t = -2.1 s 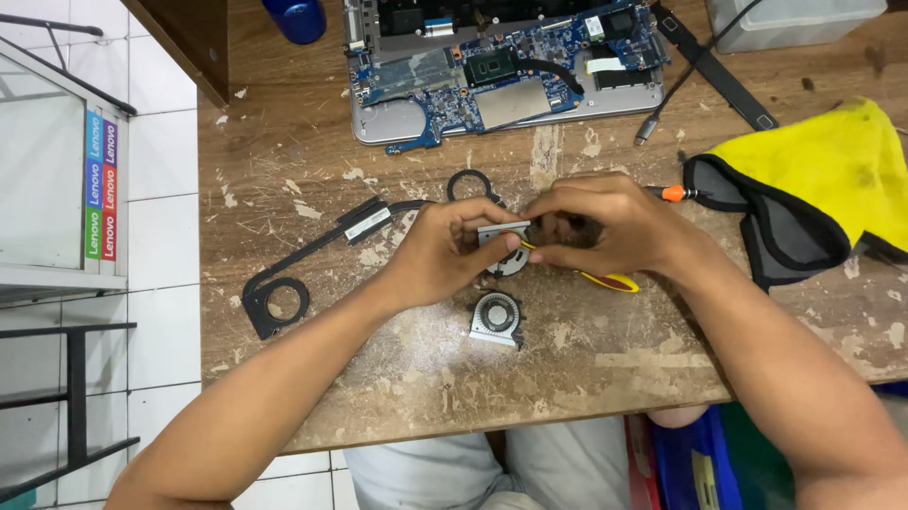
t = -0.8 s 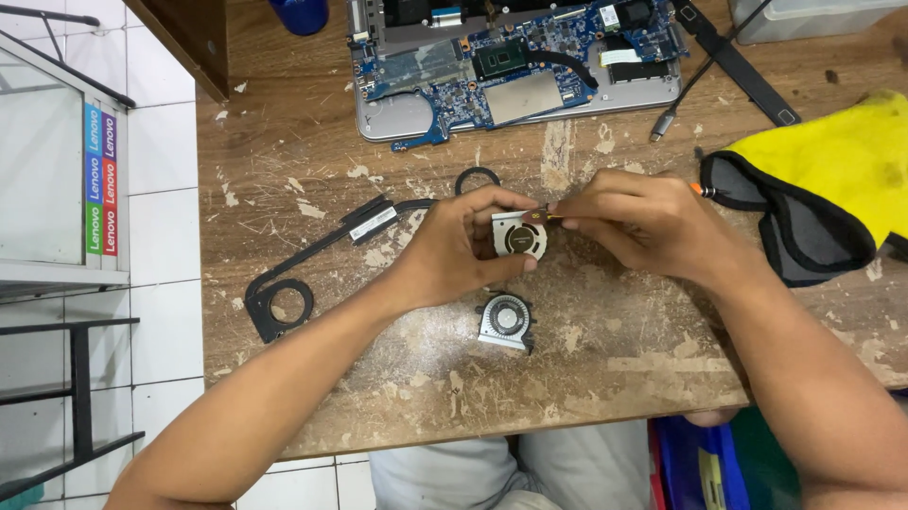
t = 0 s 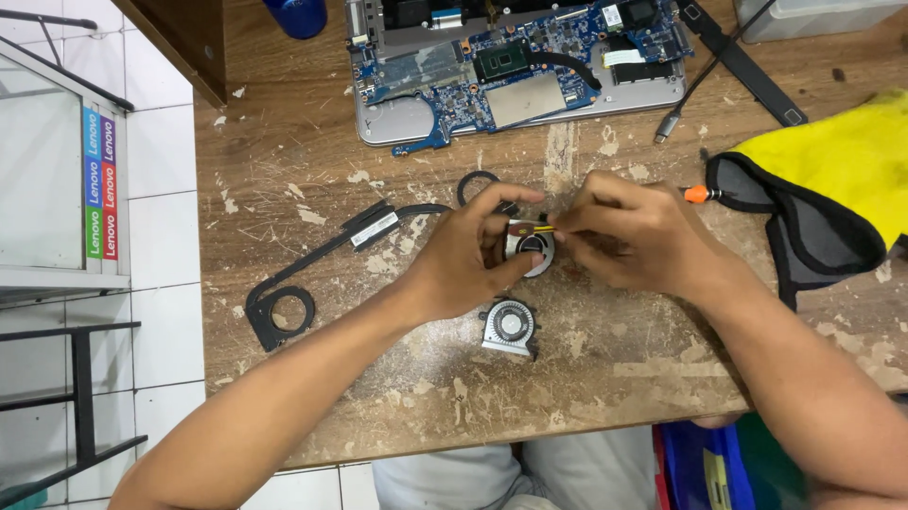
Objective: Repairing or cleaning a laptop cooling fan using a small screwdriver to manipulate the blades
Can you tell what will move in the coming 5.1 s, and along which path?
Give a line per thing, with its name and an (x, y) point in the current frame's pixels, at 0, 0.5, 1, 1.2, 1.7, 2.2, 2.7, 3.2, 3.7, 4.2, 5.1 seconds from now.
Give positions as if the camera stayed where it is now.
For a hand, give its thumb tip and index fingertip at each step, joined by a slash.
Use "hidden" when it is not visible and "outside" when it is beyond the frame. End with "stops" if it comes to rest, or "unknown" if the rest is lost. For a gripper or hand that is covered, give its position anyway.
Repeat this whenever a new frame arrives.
silver and black laptop cooling fan: (531, 251) (535, 255) (530, 245) (529, 246) (531, 246) (537, 240) (525, 233) (524, 236) (512, 221) (520, 229) (514, 222)
small yellow utility knife: (548, 229) (554, 232) (554, 211) (556, 220) (547, 220) (586, 213) (586, 214) (589, 208) (572, 230) (571, 217) (572, 221)
left hand: (533, 269)/(543, 204) (534, 269)/(544, 196) (528, 258)/(538, 189) (525, 256)/(538, 193) (528, 259)/(543, 202) (529, 252)/(535, 240) (522, 242)/(531, 231) (524, 245)/(537, 232) (511, 222)/(519, 213) (513, 226)/(524, 224) (504, 211)/(518, 222)
right hand: (566, 236)/(568, 238) (563, 233)/(566, 232) (567, 214)/(571, 216) (559, 222)/(564, 223) (553, 223)/(558, 224) (565, 210)/(568, 209) (565, 207)/(573, 214) (568, 202)/(580, 210) (555, 229)/(575, 238) (562, 212)/(584, 220) (556, 218)/(573, 229)

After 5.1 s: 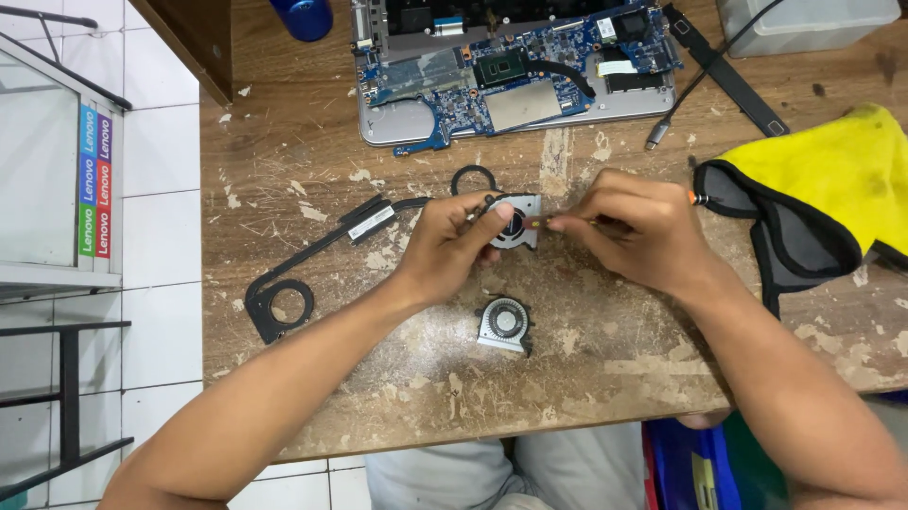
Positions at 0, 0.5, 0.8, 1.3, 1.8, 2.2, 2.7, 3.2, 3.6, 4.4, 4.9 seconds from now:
silver and black laptop cooling fan: (512, 221) (511, 215) (513, 215) (511, 217) (514, 216) (508, 212) (505, 211) (505, 217) (503, 224) (515, 236) (518, 239)
small yellow utility knife: (567, 221) (555, 254) (564, 228) (555, 253) (570, 242) (592, 225) (606, 209) (606, 210) (579, 208) (583, 212) (577, 216)
left hand: (502, 210)/(516, 222) (497, 207)/(508, 208) (504, 210)/(516, 210) (500, 206)/(515, 213) (508, 207)/(521, 203) (520, 233)/(514, 181) (524, 230)/(527, 181) (520, 236)/(524, 185) (518, 226)/(520, 197) (528, 238)/(533, 213) (529, 244)/(520, 220)
right hand: (553, 218)/(569, 228) (548, 252)/(568, 251) (552, 223)/(573, 228) (545, 250)/(569, 251) (564, 237)/(578, 244) (581, 223)/(593, 229) (586, 212)/(606, 210) (586, 207)/(603, 211) (572, 203)/(590, 209) (563, 209)/(576, 221) (565, 208)/(578, 218)

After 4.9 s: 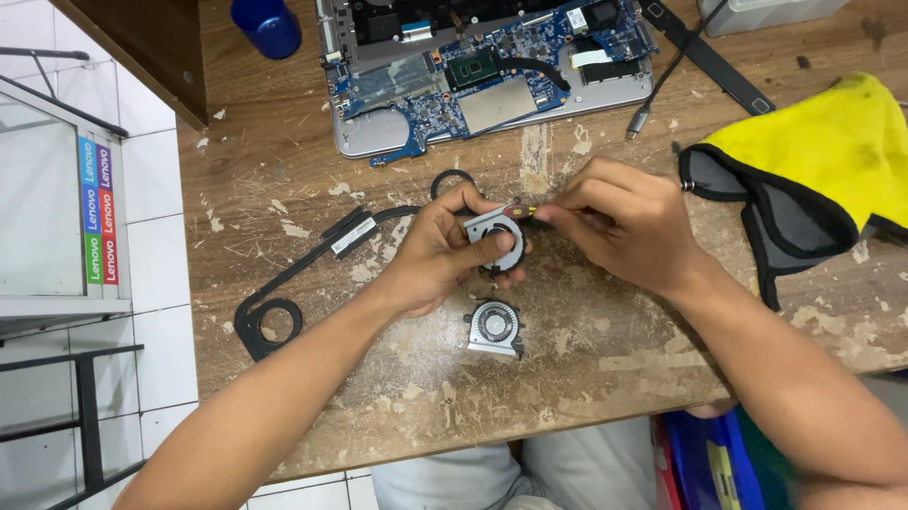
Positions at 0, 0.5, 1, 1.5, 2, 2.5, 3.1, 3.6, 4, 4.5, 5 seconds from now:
silver and black laptop cooling fan: (497, 239) (500, 247) (499, 243) (498, 241) (497, 233) (507, 231) (497, 216) (503, 221) (515, 254) stops
small yellow utility knife: (553, 211) (566, 207) (573, 192) (578, 191) (556, 212) (556, 210) (536, 237) (523, 248) (520, 238) (514, 256) (533, 274)
left hand: (507, 244)/(498, 220) (515, 258)/(503, 232) (520, 252)/(506, 229) (517, 244)/(506, 220) (513, 242)/(501, 201) (525, 270)/(514, 195) (517, 258)/(502, 181) (527, 263)/(514, 186) (538, 284)/(526, 224) (532, 289)/(515, 239) (534, 284)/(507, 235)
right hand: (540, 204)/(555, 214) (541, 203)/(561, 218) (560, 185)/(580, 198) (561, 183)/(579, 199) (543, 207)/(557, 215) (553, 207)/(570, 213) (537, 236)/(552, 239) (524, 236)/(541, 239) (522, 229)/(542, 238) (522, 245)/(542, 253) (536, 268)/(570, 270)

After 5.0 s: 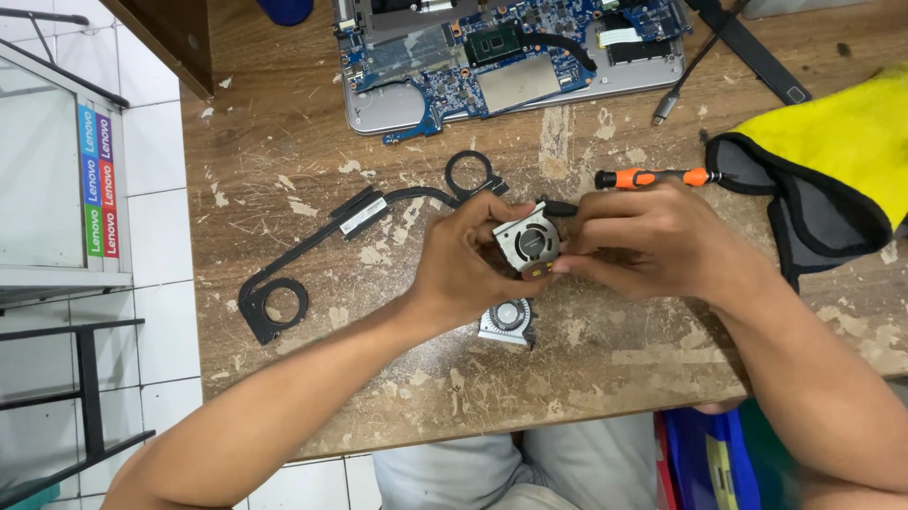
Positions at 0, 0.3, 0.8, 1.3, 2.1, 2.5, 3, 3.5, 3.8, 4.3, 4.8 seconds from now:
silver and black laptop cooling fan: (528, 241) (525, 234) (527, 236) (534, 229) (559, 212) (557, 213) (559, 212) (559, 207) (562, 206) (564, 220) (564, 221)
small yellow utility knife: (552, 266) (563, 257) (577, 244) (608, 213) (624, 205) (622, 206) (628, 205) (628, 198) stops
left hand: (551, 277)/(525, 224) (550, 273)/(525, 218) (552, 273)/(525, 214) (556, 270)/(540, 187) (531, 255)/(537, 189) (536, 247)/(539, 209) (537, 243)/(539, 218) (531, 249)/(537, 209) (534, 247)/(543, 213) (542, 260)/(545, 249) (543, 265)/(546, 254)
right hand: (555, 260)/(590, 265) (570, 258)/(593, 251) (577, 249)/(613, 237) (577, 254)/(582, 190) (574, 215)/(602, 212) (573, 218)/(608, 220) (572, 216)/(616, 218) (575, 210)/(613, 212) (576, 207)/(606, 211) (573, 221)/(601, 213) (567, 225)/(592, 209)

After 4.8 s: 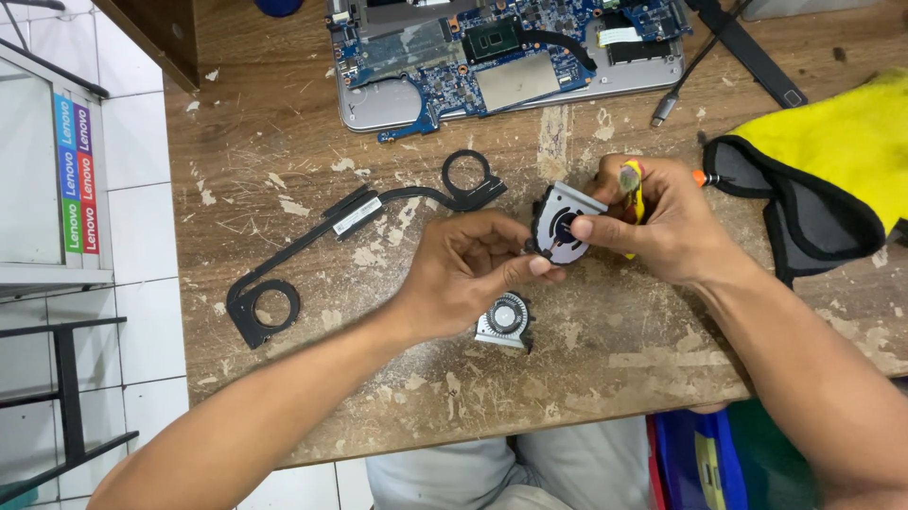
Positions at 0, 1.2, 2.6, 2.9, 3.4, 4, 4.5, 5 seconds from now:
silver and black laptop cooling fan: (566, 224) (562, 212) (539, 230) (529, 221) (524, 215) (527, 223) (535, 227) (544, 244)
small yellow utility knife: (636, 198) (626, 199) (586, 203) (580, 201) (622, 193) (654, 237) stops
small black cleaning brush: (576, 211) (576, 211) (576, 211) (576, 211) (576, 211) (572, 210) (574, 195) (621, 202)
left hand: (546, 269)/(549, 258) (548, 264)/(548, 244) (562, 278)/(541, 181) (550, 262)/(533, 180) (550, 256)/(519, 158) (541, 247)/(531, 178) (531, 252)/(540, 186) (544, 274)/(552, 215)
right hand: (568, 227)/(593, 211) (573, 209)/(583, 202) (551, 226)/(573, 221) (564, 205)/(551, 184) (589, 191)/(602, 188) (577, 224)/(568, 197) (584, 202)/(576, 189) (589, 215)/(608, 203)

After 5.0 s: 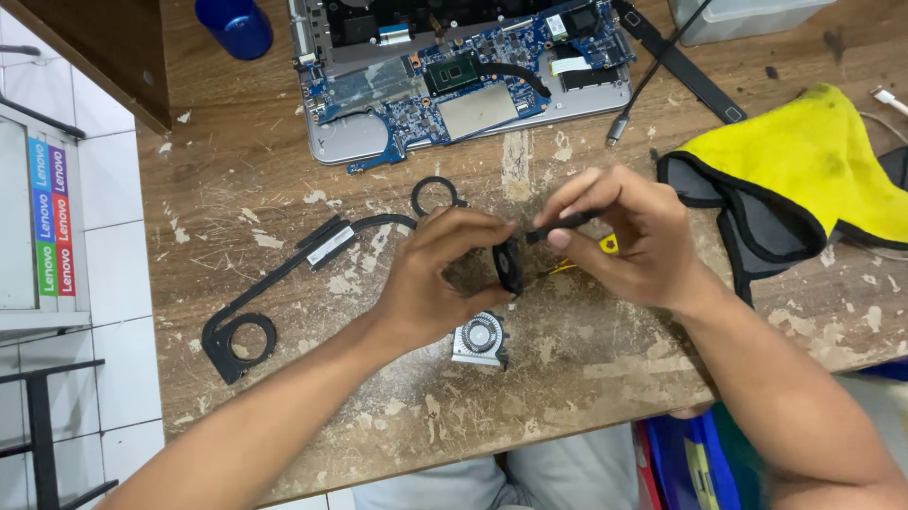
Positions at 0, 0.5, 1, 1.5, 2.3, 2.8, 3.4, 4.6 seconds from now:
silver and black laptop cooling fan: (508, 264) (508, 265) (506, 262) (506, 260) (497, 248) (502, 250) (510, 263) (500, 256)
small black cleaning brush: (567, 222) (564, 229) (553, 232) (556, 255) (553, 260) (559, 256) (556, 231) (562, 249)
left hand: (511, 292)/(512, 236) (503, 293)/(514, 231) (504, 292)/(513, 228) (505, 292)/(509, 226) (512, 288)/(490, 215) (517, 293)/(494, 218) (523, 304)/(504, 229) (518, 296)/(506, 219)
right hand: (545, 234)/(561, 222) (542, 238)/(559, 234) (531, 236)/(546, 234) (527, 265)/(539, 257) (528, 265)/(542, 261) (531, 262)/(548, 256) (535, 233)/(546, 230) (538, 254)/(555, 246)

